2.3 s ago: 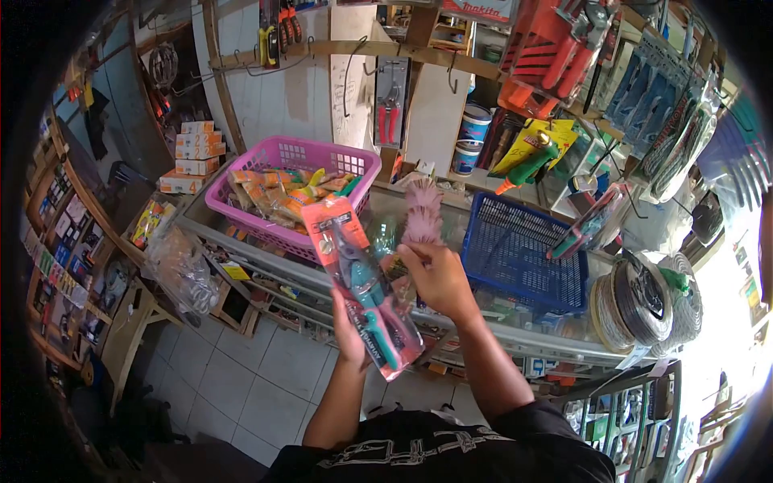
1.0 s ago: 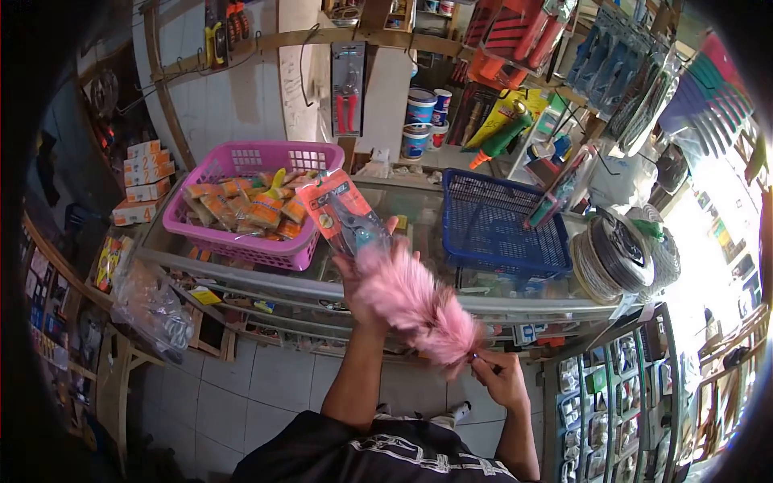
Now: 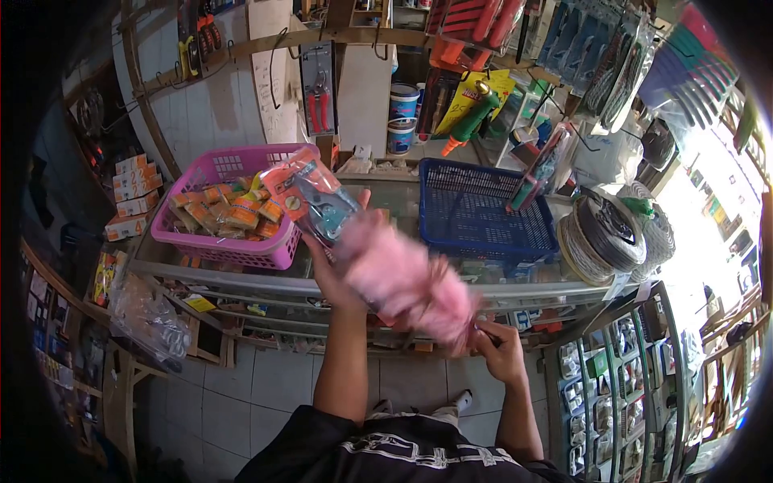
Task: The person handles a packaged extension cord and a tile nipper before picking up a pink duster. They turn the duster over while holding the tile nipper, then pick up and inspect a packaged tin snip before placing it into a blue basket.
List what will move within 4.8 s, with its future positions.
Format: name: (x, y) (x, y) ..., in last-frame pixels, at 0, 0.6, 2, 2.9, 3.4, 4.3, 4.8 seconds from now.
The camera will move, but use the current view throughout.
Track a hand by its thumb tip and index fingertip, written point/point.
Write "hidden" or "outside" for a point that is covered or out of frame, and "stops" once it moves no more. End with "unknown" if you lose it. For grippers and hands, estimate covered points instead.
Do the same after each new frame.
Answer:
pink feather duster: (420, 293) (419, 301) (396, 241) (413, 280) (393, 260) (421, 250) (390, 234)
teal-handled tin snips in orange package: (335, 227) (347, 237) (355, 270) (351, 244) (381, 268) (371, 260) (402, 284)
left hand: (297, 234)/(355, 198) (312, 238)/(361, 203) (319, 267)/(347, 246) (316, 242)/(350, 215) (341, 260)/(374, 242) (318, 251)/(355, 228) (370, 261)/(387, 238)
right hand: (472, 337)/(470, 326) (475, 343)/(474, 331) (441, 312)/(439, 314) (461, 339)/(456, 339) (457, 308)/(455, 303) (458, 323)/(459, 324) (402, 341)/(426, 312)

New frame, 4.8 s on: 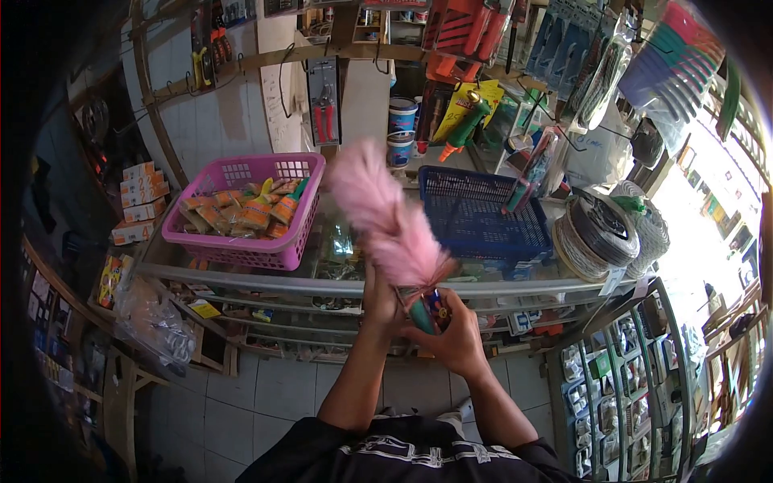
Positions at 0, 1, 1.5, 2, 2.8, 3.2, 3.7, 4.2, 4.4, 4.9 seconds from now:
pink feather duster: (394, 229) (406, 275) (420, 257) (419, 233) (427, 238) (412, 254) (431, 250) (435, 246) (424, 248) (420, 243)
teal-handled tin snips in orange package: (405, 275) (374, 246) (376, 239) (408, 261) (406, 259) (392, 225) (365, 225) (365, 232) (364, 233) (355, 228)
left hand: (375, 254)/(391, 235) (342, 241)/(377, 227) (336, 237)/(371, 218) (359, 261)/(408, 250) (366, 262)/(407, 253) (366, 229)/(408, 212) (322, 224)/(361, 198) (317, 241)/(360, 212) (327, 237)/(361, 209) (309, 238)/(349, 208)
right hand: (406, 328)/(428, 301) (468, 321)/(468, 308) (464, 325)/(464, 316) (475, 289)/(478, 277) (474, 301)/(471, 293) (468, 311)/(463, 312) (466, 323)/(465, 308) (470, 320)/(467, 308) (468, 320)/(462, 309) (463, 312)/(460, 301)

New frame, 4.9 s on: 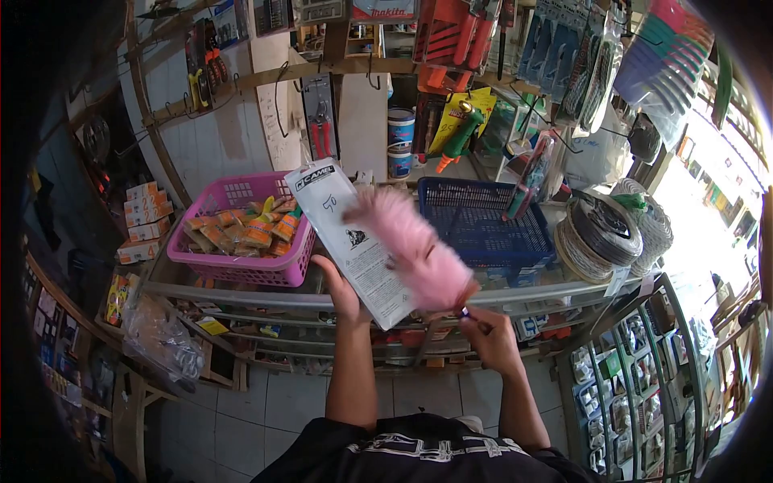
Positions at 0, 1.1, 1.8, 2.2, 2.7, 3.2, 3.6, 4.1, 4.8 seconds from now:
pink feather duster: (420, 256) (395, 286) (387, 303) (421, 261) (403, 262) (391, 235) (384, 221) (376, 234) (381, 236)
teal-handled tin snips in orange package: (355, 244) (358, 247) (367, 241) (367, 250) (344, 255) (357, 267) (344, 294) (342, 301) (549, 189)
left hand: (310, 256)/(348, 225) (327, 249)/(366, 228) (335, 252)/(380, 227) (324, 261)/(358, 228) (296, 269)/(334, 232) (337, 281)/(351, 259) (343, 311)/(334, 278) (333, 314)/(330, 284) (558, 216)/(525, 181)
right hand: (466, 322)/(462, 311) (458, 332)/(457, 321) (465, 338)/(461, 329) (470, 329)/(467, 320) (456, 333)/(454, 321) (444, 298)/(442, 291) (405, 279)/(405, 274) (393, 280)/(395, 265) (537, 239)/(531, 215)

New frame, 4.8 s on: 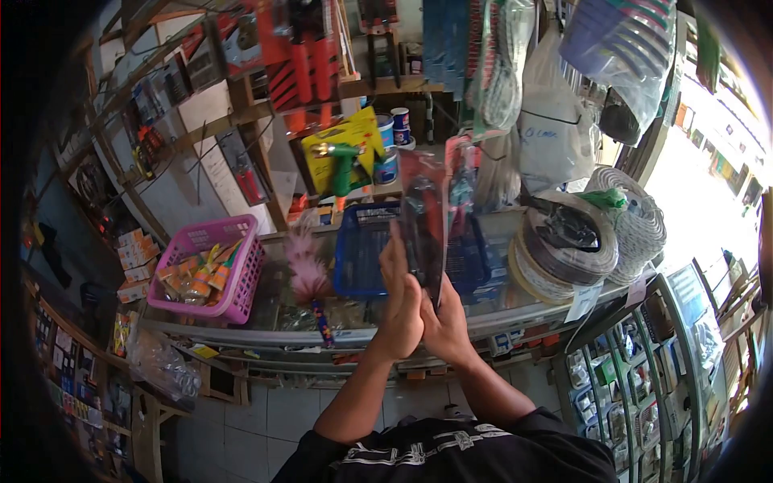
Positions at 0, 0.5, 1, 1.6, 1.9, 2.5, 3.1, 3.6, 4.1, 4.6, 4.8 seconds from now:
teal-handled tin snips in orange package: (424, 229) (490, 206) (475, 205) (482, 200) (478, 200) (481, 207) (485, 209) (486, 207) (482, 211) (491, 207) (495, 204)
left hand: (410, 274)/(389, 225) (482, 222)/(466, 194) (476, 223)/(457, 203) (478, 220)/(457, 197) (479, 221)/(457, 203) (474, 226)/(454, 210) (480, 231)/(462, 215) (484, 231)/(467, 216) (479, 235)/(465, 221) (488, 233)/(473, 218) (492, 233)/(479, 217)
right hand: (412, 292)/(411, 260) (492, 229)/(476, 230) (475, 232)/(467, 225) (477, 259)/(482, 225) (487, 261)/(495, 225) (495, 229)/(510, 185) (494, 232)/(509, 187) (495, 227)/(507, 185) (488, 233)/(498, 186) (493, 227)/(507, 183) (497, 226)/(509, 183)

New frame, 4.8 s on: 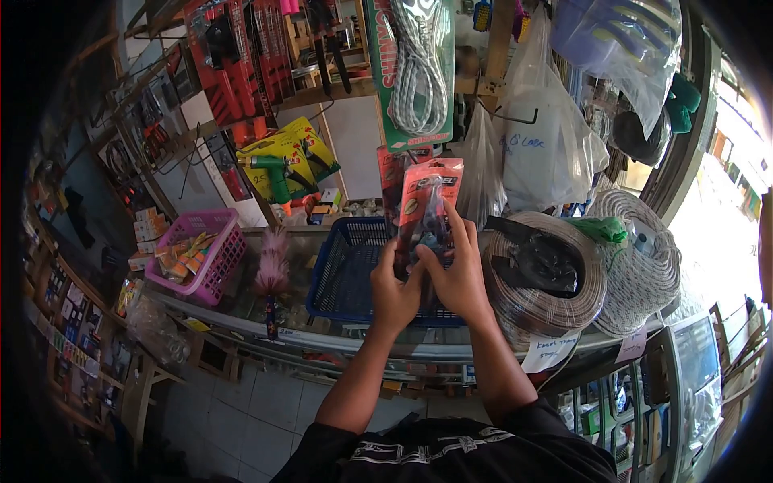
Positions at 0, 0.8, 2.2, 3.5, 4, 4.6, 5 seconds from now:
left hand: (423, 258)/(410, 238) (430, 261)/(413, 239) (419, 249)/(407, 227) (422, 247)/(409, 213) (416, 241)/(405, 223) (404, 258)/(394, 239) (428, 258)/(423, 233)
right hand: (422, 252)/(445, 201) (423, 218)/(451, 158) (406, 212)/(432, 163) (410, 219)/(443, 170) (413, 230)/(446, 180) (416, 258)/(446, 212) (425, 244)/(456, 209)

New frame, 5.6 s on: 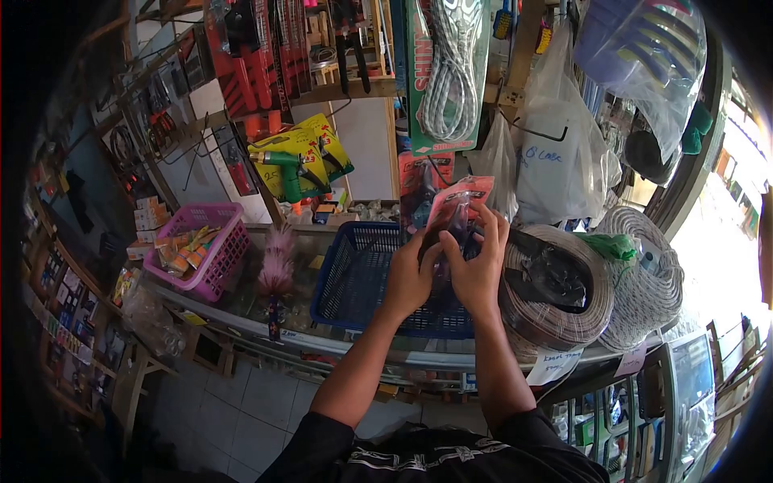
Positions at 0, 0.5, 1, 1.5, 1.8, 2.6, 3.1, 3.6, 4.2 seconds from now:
teal-handled tin snips in orange package: (453, 234) (454, 232) (452, 231) (449, 233) (448, 234) (446, 241) (443, 244) (434, 244) (410, 239)
left hand: (437, 246)/(437, 228) (439, 255)/(439, 237) (439, 253)/(436, 235) (437, 250)/(432, 232) (436, 248)/(429, 229) (437, 249)/(424, 230) (432, 253)/(414, 229) (428, 258)/(406, 230) (311, 285)/(306, 274)
right hand: (446, 236)/(476, 203) (444, 242)/(470, 208) (441, 240)/(466, 207) (438, 238)/(463, 207) (437, 238)/(463, 206) (442, 243)/(472, 210) (450, 255)/(478, 219) (444, 279)/(474, 240) (313, 303)/(322, 261)

